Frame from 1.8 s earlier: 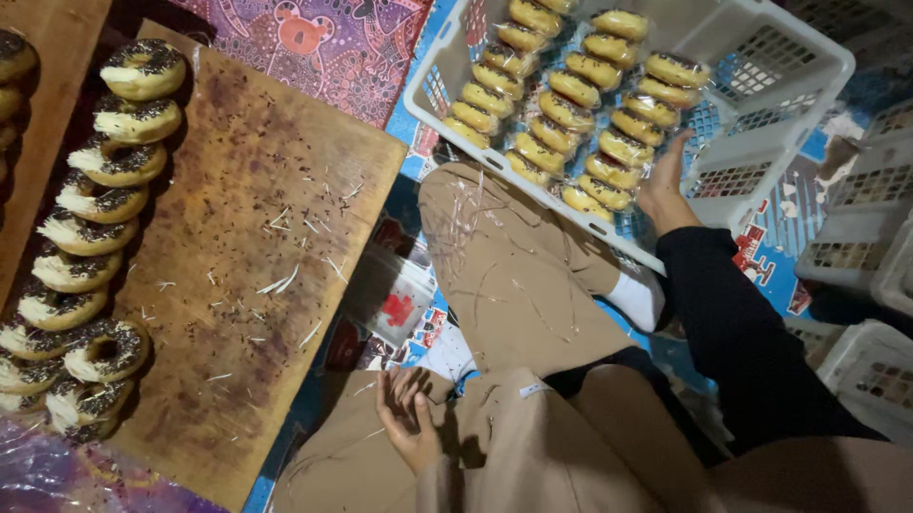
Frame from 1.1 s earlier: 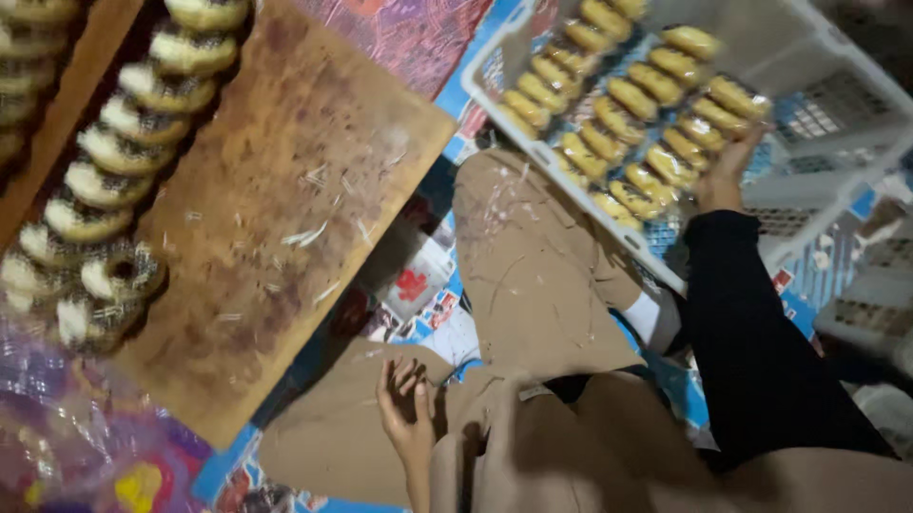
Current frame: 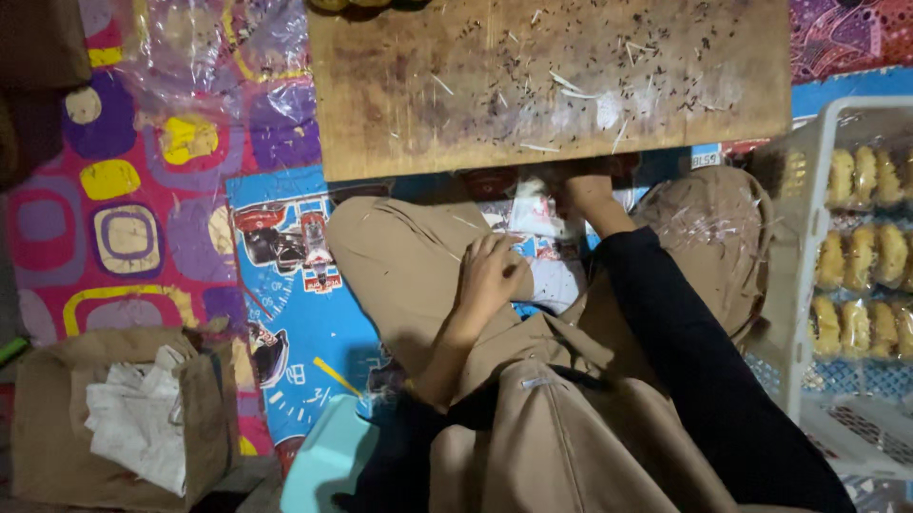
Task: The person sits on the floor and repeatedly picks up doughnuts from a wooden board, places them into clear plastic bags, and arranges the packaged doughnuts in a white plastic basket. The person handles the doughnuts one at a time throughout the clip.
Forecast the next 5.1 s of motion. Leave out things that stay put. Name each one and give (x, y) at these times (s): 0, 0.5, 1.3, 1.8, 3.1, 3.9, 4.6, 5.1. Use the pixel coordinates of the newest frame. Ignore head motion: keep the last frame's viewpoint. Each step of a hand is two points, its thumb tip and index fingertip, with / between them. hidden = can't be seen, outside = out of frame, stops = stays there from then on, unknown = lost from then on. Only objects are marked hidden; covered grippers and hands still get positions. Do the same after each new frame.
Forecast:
doughnut with chocolate and cheese topping: outside outside outside outside (485, 174) (592, 280) (475, 335) (431, 257)
clear plastic bag with red logo: hidden (588, 209) (300, 127) (290, 184) (473, 197) (656, 333) (486, 349) (435, 259)
left hand: (524, 264)/(514, 248) (605, 217)/(613, 198) (285, 123)/(288, 112) (253, 189)/(259, 168) (478, 190)/(468, 145) (547, 303)/(538, 289) (405, 260)/(404, 261) (403, 260)/(397, 271)
right hand: (552, 184)/(558, 154) (604, 248)/(586, 221) (400, 25)/outside (528, 38)/outside (511, 205)/(519, 134) (594, 339)/(577, 326) (515, 304)/(504, 259) (513, 239)/(518, 238)

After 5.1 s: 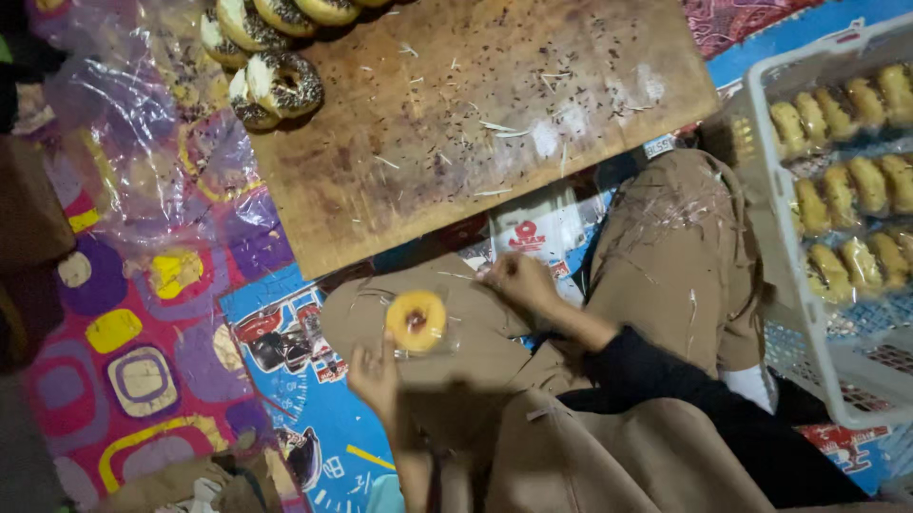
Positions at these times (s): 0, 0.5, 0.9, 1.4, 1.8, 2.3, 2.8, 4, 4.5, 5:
doughnut with chocolate and cheese topping: (415, 321) (458, 232) (446, 246) stops
doughnut with chocolate and cheese topping: (285, 83) (285, 83) (285, 83) (285, 83) (381, 105) (424, 86) (457, 179) (476, 171) stops
clear plastic bag with red logo: (418, 322) (458, 234) (447, 248) stops
clear plastic bag with red logo: hidden hidden (585, 219) (288, 301) (310, 288) (345, 231) (375, 239) (432, 279) (478, 286) (428, 274)
left hand: (392, 331)/(389, 343) (476, 234)/(448, 226) (589, 259)/(598, 240) (265, 295)/(275, 281) (288, 286)/(286, 258) (304, 242)/(317, 203) (335, 263)/(348, 224) (403, 286)/(417, 243) (504, 312)/(511, 291) (399, 274)/(406, 249)
right hand: (490, 279)/(495, 276) (523, 207)/(518, 189) (593, 253)/(574, 225) (291, 126)/(324, 91) (399, 125)/(375, 39) (422, 116)/(449, 24) (462, 207)/(492, 114) (480, 310)/(462, 303) (509, 315)/(486, 299) (464, 335)/(445, 288)

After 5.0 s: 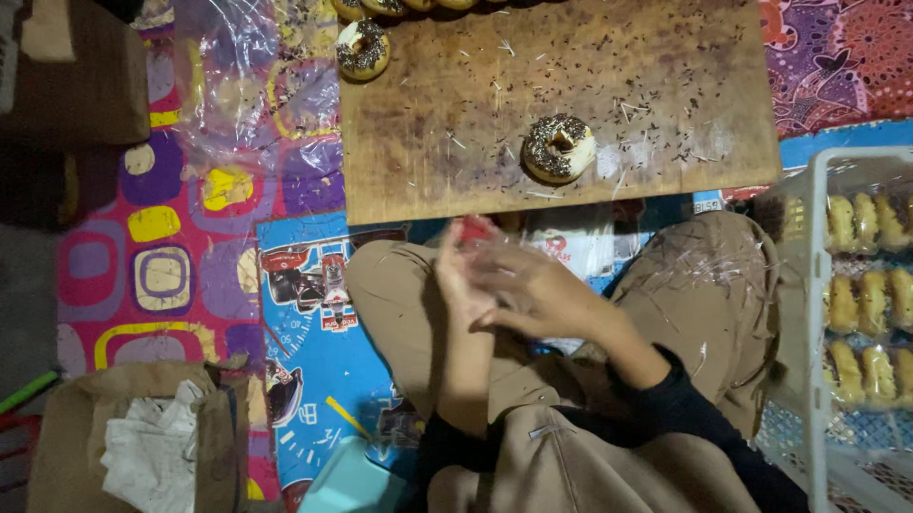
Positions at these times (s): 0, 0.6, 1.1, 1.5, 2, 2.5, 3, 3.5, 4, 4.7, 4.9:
doughnut with chocolate and cheese topping: (558, 148) (521, 222) (524, 250) (581, 294) (547, 328) (462, 312) (467, 267) (491, 244) stops
clear plastic bag with red logo: (478, 239) (452, 202) (520, 244) (574, 291) (560, 330) (461, 317) (467, 271) (491, 246) stops
clear plastic bag with red logo: hidden hidden hidden hidden hidden hidden hidden hidden (554, 307) (313, 238) (293, 253)
left hand: (451, 231)/(461, 214) (411, 211)/(426, 188) (492, 259)/(467, 222) (567, 335)/(563, 319) (556, 375)/(563, 368) (423, 258)/(425, 263) (441, 267)/(429, 275) (502, 256)/(509, 238) (560, 255)/(557, 251) (293, 223)/(300, 213) (263, 254)/(272, 245)
right hand: (494, 304)/(491, 256) (514, 257)/(597, 166) (536, 253)/(544, 193) (628, 321)/(611, 275) (616, 339)/(615, 320) (496, 281)/(501, 268) (567, 248)/(568, 238) (570, 239)/(573, 228) (586, 305)/(566, 281) (375, 194)/(355, 172) (339, 69)/outside

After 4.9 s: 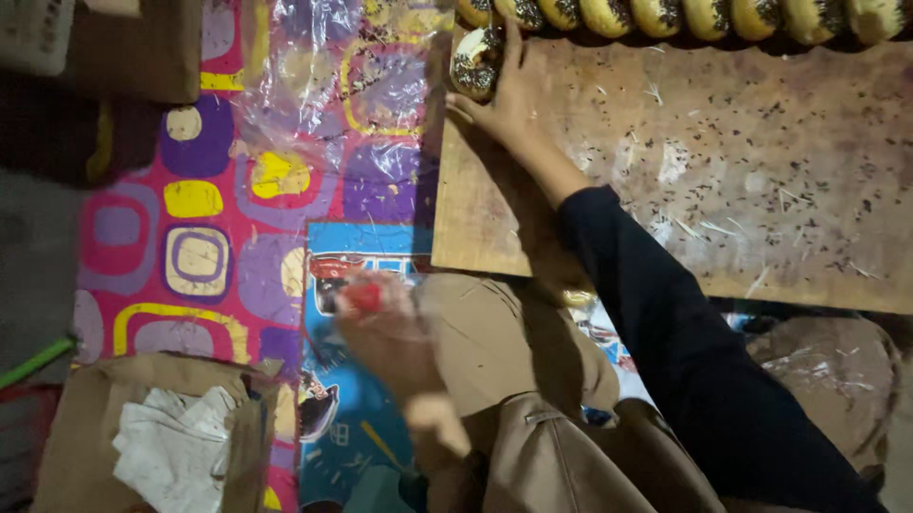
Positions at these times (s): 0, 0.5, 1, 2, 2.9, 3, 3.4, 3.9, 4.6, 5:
doughnut with chocolate and cheese topping: (478, 63) (558, 192) (554, 223) (628, 403) outside outside outside outside (527, 449) (497, 389)
clear plastic bag with red logo: (371, 301) (366, 313) (442, 287) (618, 403) outside outside outside outside (528, 450) (497, 389)
left hand: (339, 298)/(349, 290) (337, 317)/(354, 297) (394, 294)/(424, 266) (602, 384)/(595, 350) outside outside outside outside (482, 373)/(485, 375) (442, 372)/(443, 372)
right hand: (456, 95)/(514, 13) (634, 208)/(680, 145) (537, 255)/(606, 173) (675, 452)/(672, 389) outside outside outside (734, 462)/(745, 430) (582, 401)/(577, 392) (539, 369)/(532, 365)

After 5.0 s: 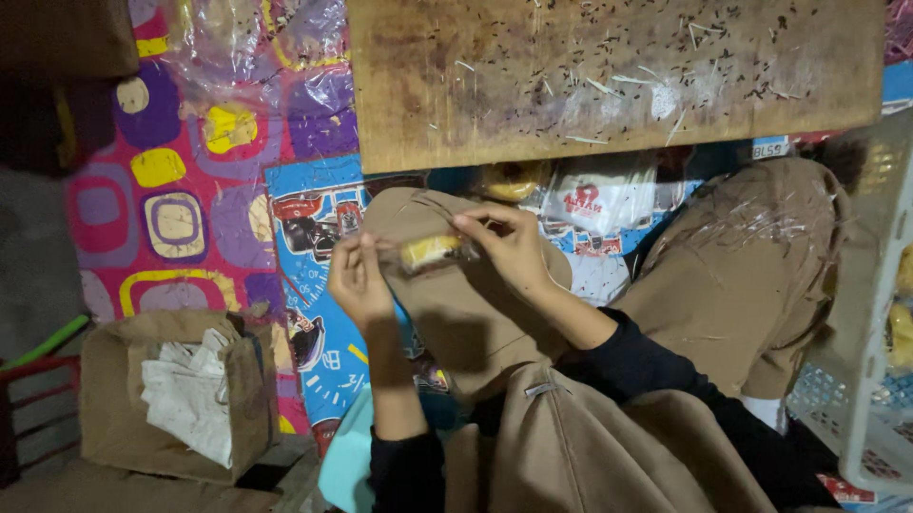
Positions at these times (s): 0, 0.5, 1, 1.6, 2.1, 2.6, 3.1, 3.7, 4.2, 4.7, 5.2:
doughnut with chocolate and cheese topping: (431, 252) (492, 215) (511, 184) stops
doughnut with chocolate and cheese topping: hidden hidden hidden hidden hidden (739, 24) (661, 110) (574, 198) (604, 234) (649, 287) (551, 308)
clear plastic bag with red logo: (431, 252) (491, 218) (511, 186) stops
clear plastic bag with red logo: hidden hidden (587, 197) (663, 155) (478, 133) (468, 172) (493, 140) (535, 188) (595, 236) (643, 294) (558, 311)
left hand: (373, 242)/(376, 243) (453, 215)/(450, 223) (538, 203)/(516, 179) (701, 187)/(652, 97) (443, 110)/(455, 102) (439, 144)/(452, 137) (451, 139)/(474, 125) (534, 207)/(537, 113) (554, 250)/(559, 190) (614, 344)/(612, 335) (528, 363)/(517, 346)
right hand: (466, 225)/(462, 226) (579, 195)/(591, 193) (610, 194)/(605, 178) (646, 209)/(634, 169) unknown

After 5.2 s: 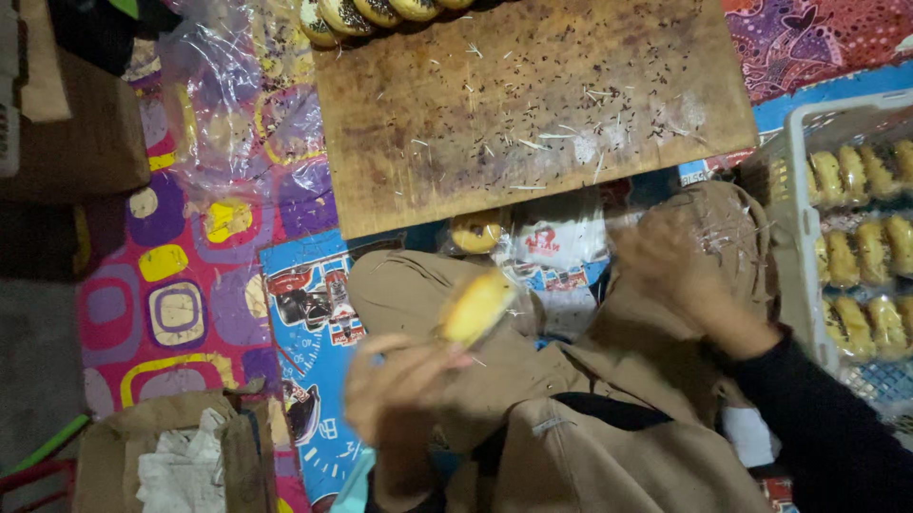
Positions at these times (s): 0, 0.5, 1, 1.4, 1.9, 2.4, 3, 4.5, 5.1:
doughnut with chocolate and cheese topping: (476, 231) (476, 231) (476, 231) (476, 231) (454, 265) (422, 315) (548, 305) hidden hidden
doughnut with chocolate and cheese topping: (475, 309) (465, 334) (458, 319) (438, 306) (474, 234) (415, 289) (562, 277) hidden hidden
clear plastic bag with red logo: (476, 232) (476, 232) (476, 232) (476, 232) (454, 266) (422, 315) (548, 305) hidden hidden
clear plastic bag with red logo: (481, 311) (471, 337) (458, 324) (438, 309) (474, 236) (415, 289) (562, 277) hidden hidden
left hand: (462, 358)/(451, 345) (404, 309)/(411, 303) (410, 291)/(409, 288) (418, 329)/(411, 328) (469, 214)/(464, 212) (467, 329)/(442, 285) (577, 391)/(512, 296) (533, 308)/(530, 282) (501, 304)/(493, 286)
right hand: (602, 262)/(587, 246) (560, 280)/(552, 288) (483, 286)/(483, 282) (470, 307)/(484, 301) (481, 220)/(503, 208) (447, 374)/(442, 291) (565, 373)/(558, 309) (862, 378)/(905, 370) (910, 377)/outside

